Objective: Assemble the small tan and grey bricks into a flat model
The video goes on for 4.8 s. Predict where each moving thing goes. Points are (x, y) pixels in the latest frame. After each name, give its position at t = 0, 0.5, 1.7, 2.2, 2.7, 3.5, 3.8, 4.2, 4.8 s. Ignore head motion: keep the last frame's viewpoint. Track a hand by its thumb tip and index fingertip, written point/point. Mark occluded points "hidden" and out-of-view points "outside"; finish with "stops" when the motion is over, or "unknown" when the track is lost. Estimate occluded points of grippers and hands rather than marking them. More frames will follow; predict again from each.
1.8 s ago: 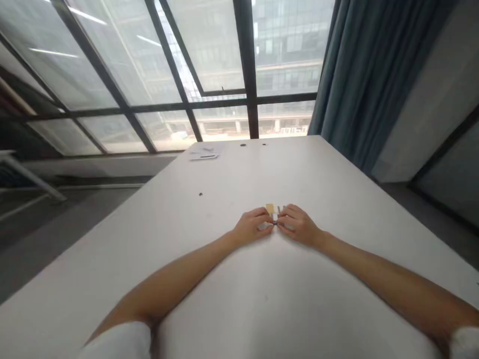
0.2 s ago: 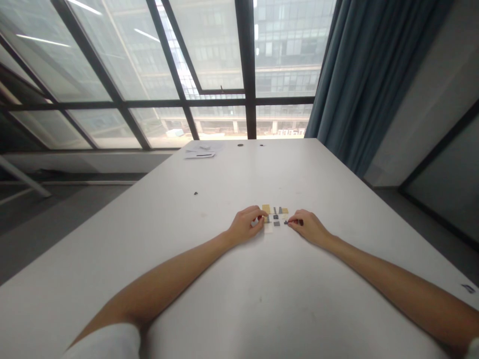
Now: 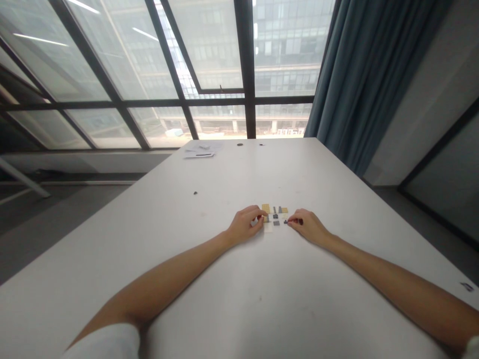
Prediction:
small dark grey brick: (195, 192) (195, 192) (195, 192) (195, 193) (195, 193) (202, 188) (246, 193) (270, 211) (279, 228)
left hand: (262, 219)/(267, 218) (261, 218)/(266, 218) (250, 211)/(253, 210) (209, 189)/(209, 189) (197, 193)/(197, 191) (203, 186)/(205, 187) (245, 192)/(245, 192) (269, 214)/(270, 213) (278, 230)/(276, 228)
right hand: (290, 222)/(288, 225) (289, 223)/(287, 225) (299, 213)/(296, 214) (300, 213)/(298, 213) (302, 213)/(299, 213) (301, 213)/(298, 213) (300, 213)/(297, 214) (296, 212)/(291, 213) (282, 230)/(278, 232)

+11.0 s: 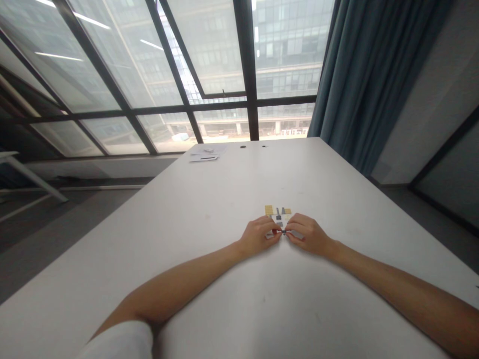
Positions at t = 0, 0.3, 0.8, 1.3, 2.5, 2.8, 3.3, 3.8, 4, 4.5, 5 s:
small dark grey brick: (284, 231) (284, 231) (284, 231) (284, 231) (286, 229) (291, 224) stops
right hand: (288, 233)/(286, 234) (288, 233)/(286, 234) (288, 233)/(286, 234) (288, 233)/(286, 234) (291, 230)/(289, 230) (294, 225)/(292, 227) (295, 226)/(293, 228) (295, 227)/(293, 230) (295, 227)/(295, 229) stops

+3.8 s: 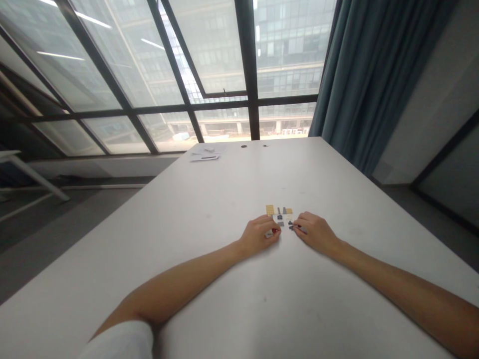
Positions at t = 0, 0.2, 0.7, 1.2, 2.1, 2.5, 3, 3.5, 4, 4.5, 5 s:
left hand: (278, 232)/(280, 233) (278, 232)/(280, 233) (279, 231)/(280, 233) (278, 231)/(280, 232) (278, 232)/(280, 233) (278, 231)/(280, 233) (278, 231)/(280, 233) (266, 214)/(270, 209) (252, 207)/(251, 194) (253, 210)/(253, 199) (253, 210)/(253, 199)
right hand: (296, 227)/(294, 229) (296, 226)/(296, 229) (294, 228)/(298, 231) (295, 227)/(298, 231) (296, 227)/(299, 231) (295, 227)/(297, 230) (295, 226)/(297, 230) (301, 216)/(299, 219) (308, 207)/(306, 194) (304, 210)/(304, 201) (304, 210)/(304, 201)

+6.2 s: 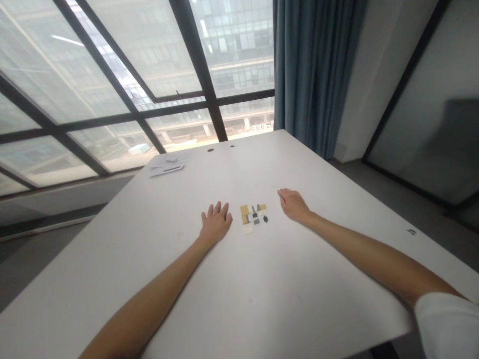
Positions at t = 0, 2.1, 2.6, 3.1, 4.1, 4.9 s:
bunch of tan and grey bricks: (254, 216) (254, 216) (254, 216) (256, 213) (231, 216) (206, 212)
left hand: (229, 214)/(227, 204) (229, 216)/(229, 205) (237, 207)/(234, 199) (271, 225)/(271, 209) (238, 205)/(237, 196) (221, 207)/(222, 198)
right hand: (282, 198)/(277, 192) (285, 198)/(277, 190) (282, 187)/(277, 189) (291, 187)/(281, 188) (285, 190)/(279, 191) (284, 192)/(278, 193)

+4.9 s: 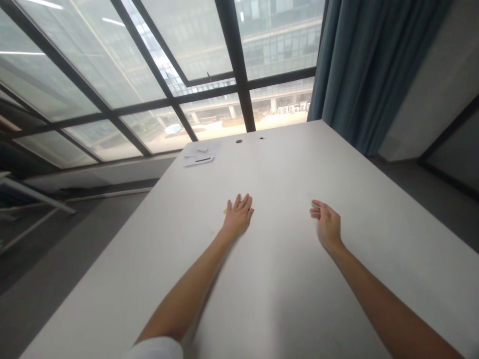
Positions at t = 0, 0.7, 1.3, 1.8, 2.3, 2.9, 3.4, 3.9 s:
square tan plate: hidden (225, 210) (225, 210) (222, 210) (216, 211) (235, 203) (274, 189) (276, 190)
left hand: (251, 208)/(252, 197) (275, 237)/(283, 230) (273, 236)/(281, 233) (224, 213)/(225, 206) (218, 215)/(215, 207) (236, 205)/(233, 199) (275, 197)/(273, 186) (277, 197)/(274, 186)
right hand: (323, 204)/(313, 202) (300, 228)/(291, 222) (304, 232)/(294, 227) (302, 227)/(294, 225) (302, 227)/(294, 225) (295, 221)/(287, 220) (283, 196)/(276, 183) (279, 196)/(274, 185)

